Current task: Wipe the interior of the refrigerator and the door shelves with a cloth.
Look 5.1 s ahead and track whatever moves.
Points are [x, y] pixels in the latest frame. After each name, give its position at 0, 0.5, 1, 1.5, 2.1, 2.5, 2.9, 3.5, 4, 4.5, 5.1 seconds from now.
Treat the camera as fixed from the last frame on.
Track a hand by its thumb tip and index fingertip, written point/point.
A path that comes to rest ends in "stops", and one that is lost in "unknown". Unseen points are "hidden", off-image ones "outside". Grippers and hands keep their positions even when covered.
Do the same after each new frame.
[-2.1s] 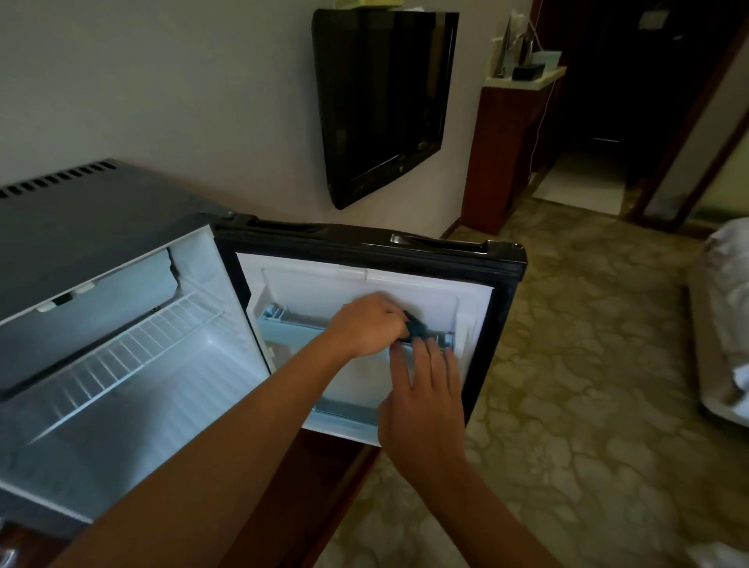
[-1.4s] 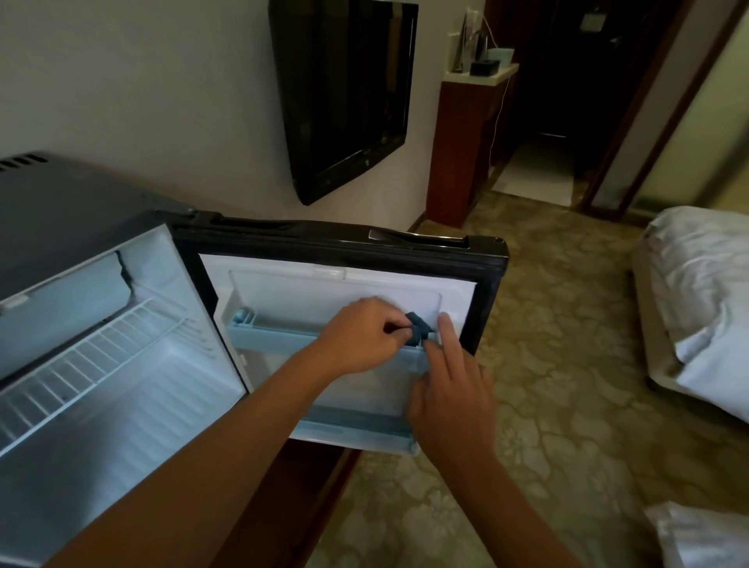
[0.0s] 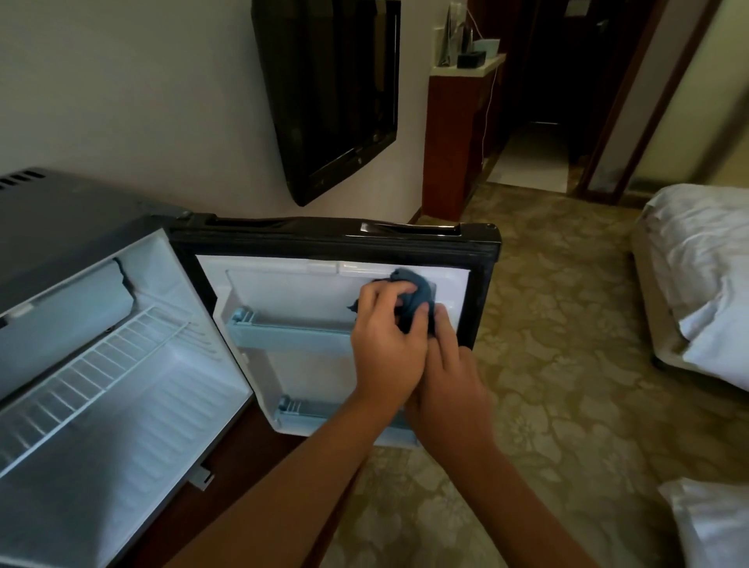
dark blue cleaning cloth: [407, 295] [363, 302] [409, 326] [489, 343] [448, 328] [441, 330] [447, 360] [449, 322] [451, 331] [447, 357] [444, 373]
left hand: [423, 305]/[412, 289] [365, 304]/[352, 286] [414, 321]/[374, 262] [471, 338]/[444, 349] [446, 356]/[423, 322] [424, 362]/[434, 320] [432, 360]/[430, 312] [427, 349]/[434, 303] [428, 344]/[432, 303] [434, 343]/[431, 300] [437, 344]/[430, 304]
right hand: [413, 378]/[421, 337] [422, 384]/[424, 336] [421, 367]/[416, 338] [520, 334]/[514, 323] [461, 318]/[485, 309] [456, 318]/[461, 314] [456, 359]/[447, 353] [459, 316]/[455, 307] [459, 324]/[452, 317] [453, 353]/[445, 348] [451, 368]/[442, 362]

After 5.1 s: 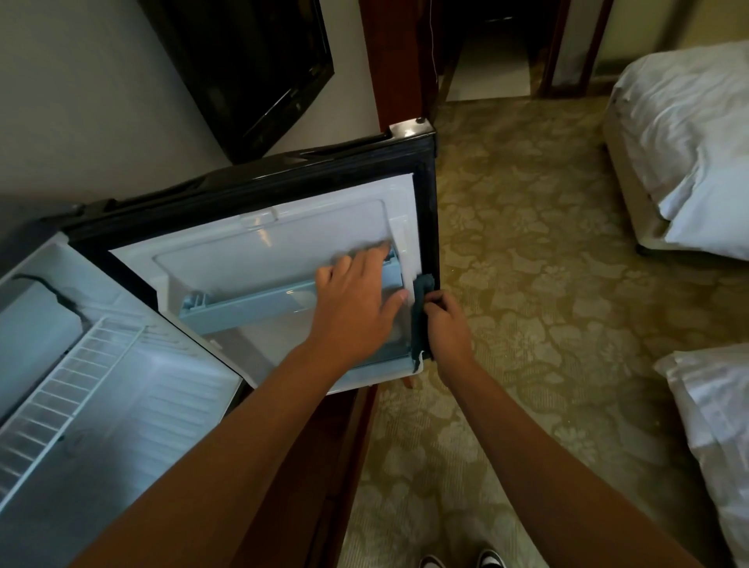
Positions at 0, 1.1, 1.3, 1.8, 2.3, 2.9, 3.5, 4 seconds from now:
dark blue cleaning cloth: [421, 314] [421, 333] [422, 346] [424, 360] [423, 361] [396, 344] [292, 361] [270, 328]
mini fridge door with blue shelves: [288, 295] [295, 287] [299, 286] [308, 288] [304, 291] [294, 283] [291, 287] [279, 287]
left hand: [403, 286]/[387, 246] [408, 287]/[386, 246] [410, 288]/[385, 244] [412, 281]/[384, 248] [409, 283]/[384, 251] [394, 291]/[387, 243] [223, 304]/[230, 304] [231, 302]/[230, 301]
right hand: [428, 307]/[417, 303] [428, 323]/[423, 319] [427, 336]/[423, 332] [428, 343]/[424, 338] [430, 346]/[424, 343] [407, 332]/[411, 322] [306, 349]/[313, 345] [258, 330]/[267, 318]

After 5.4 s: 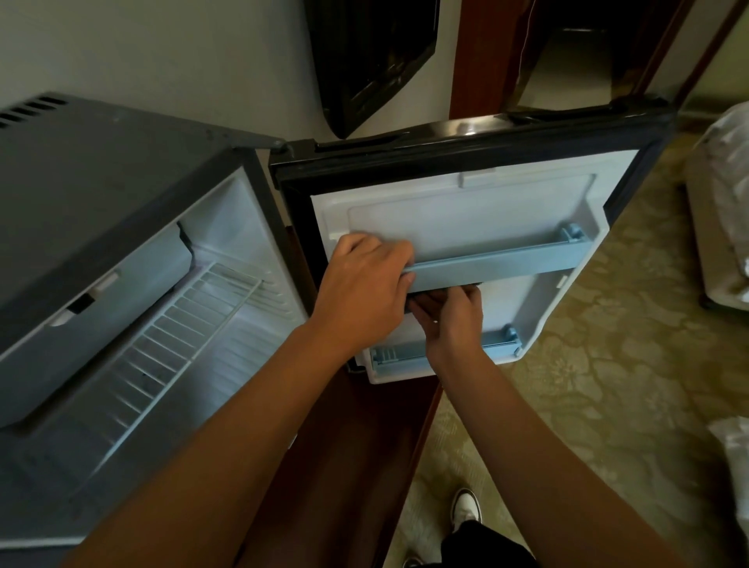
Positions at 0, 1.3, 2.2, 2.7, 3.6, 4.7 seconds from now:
dark blue cleaning cloth: [435, 294] [372, 354] [378, 348] [381, 339] [390, 309] [395, 308]
left hand: [411, 272]/[405, 270] [412, 275]/[403, 274] [411, 276]/[403, 276] [410, 278]/[403, 274] [403, 275]/[403, 275] [379, 304]/[398, 274]
right hand: [437, 284]/[439, 276] [375, 339]/[366, 333] [376, 329]/[366, 323] [375, 349]/[372, 335] [378, 304]/[382, 313] [402, 298]/[400, 295]

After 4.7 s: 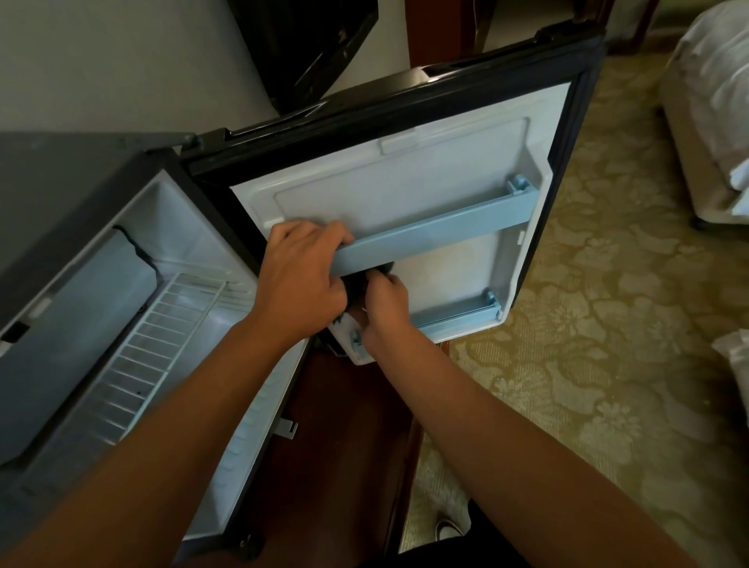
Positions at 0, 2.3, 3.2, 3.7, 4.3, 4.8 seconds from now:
dark blue cleaning cloth: [359, 285] [372, 309] [368, 289] [401, 285] [396, 296] [405, 263]
left hand: [329, 282]/[344, 249] [354, 266]/[347, 248] [390, 233]/[362, 245] [389, 231]/[369, 243] stops
right hand: [363, 273]/[363, 271] [369, 303]/[376, 308] [377, 258]/[386, 264] [390, 281]/[407, 284] [402, 287]/[401, 290] [408, 249]/[405, 241]

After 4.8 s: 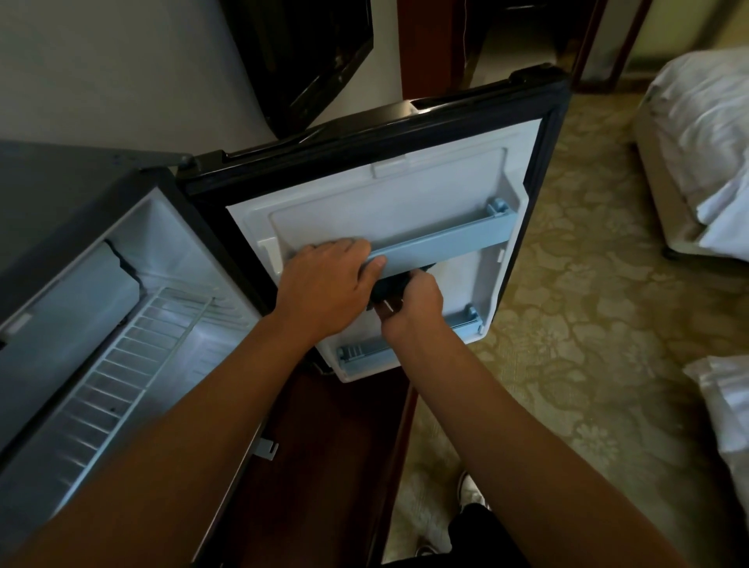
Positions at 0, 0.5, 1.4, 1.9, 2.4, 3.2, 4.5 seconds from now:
dark blue cleaning cloth: [393, 286] [398, 294] [398, 323] [407, 297] [413, 290] [412, 312] [427, 287]
left hand: [379, 255]/[361, 268] [406, 263]/[383, 269] [404, 262]/[384, 264] [403, 266]/[384, 268] [404, 269]/[384, 273] [406, 269]/[380, 269] [405, 266]/[387, 265]
right hand: [397, 273]/[394, 264] [403, 281]/[406, 275] [412, 307]/[408, 316] [415, 288]/[412, 288] [422, 275]/[436, 269] [429, 290]/[432, 303] [451, 267]/[461, 259]

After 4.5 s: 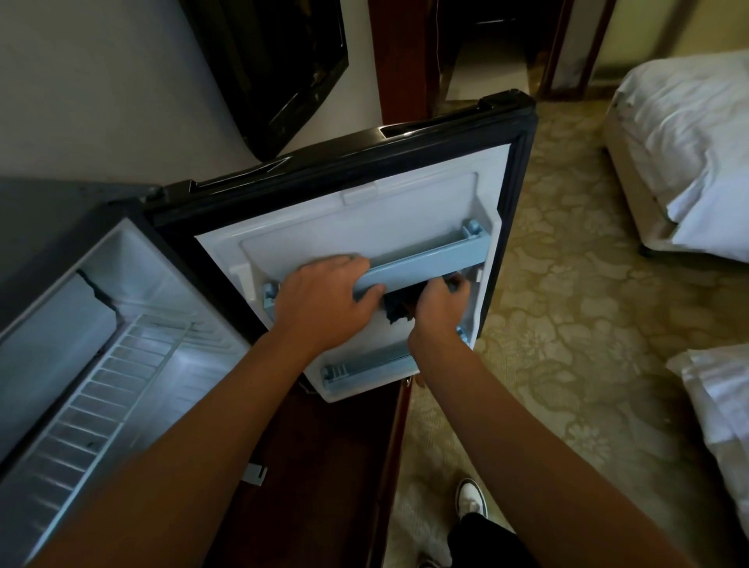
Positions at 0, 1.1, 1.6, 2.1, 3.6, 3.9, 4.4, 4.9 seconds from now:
dark blue cleaning cloth: [406, 300] hidden hidden [366, 357] [376, 349] [382, 372] [411, 369] [403, 375]
mini fridge door with blue shelves: [367, 275] [373, 271] [375, 272] [374, 279] [375, 276] [365, 283] [354, 293] [350, 298]
left hand: [380, 282]/[363, 282] [381, 280]/[362, 277] [380, 283]/[360, 283] [379, 292]/[355, 296] [353, 359]/[356, 344] [358, 389]/[364, 362] [408, 375]/[399, 359] [396, 399]/[386, 370]

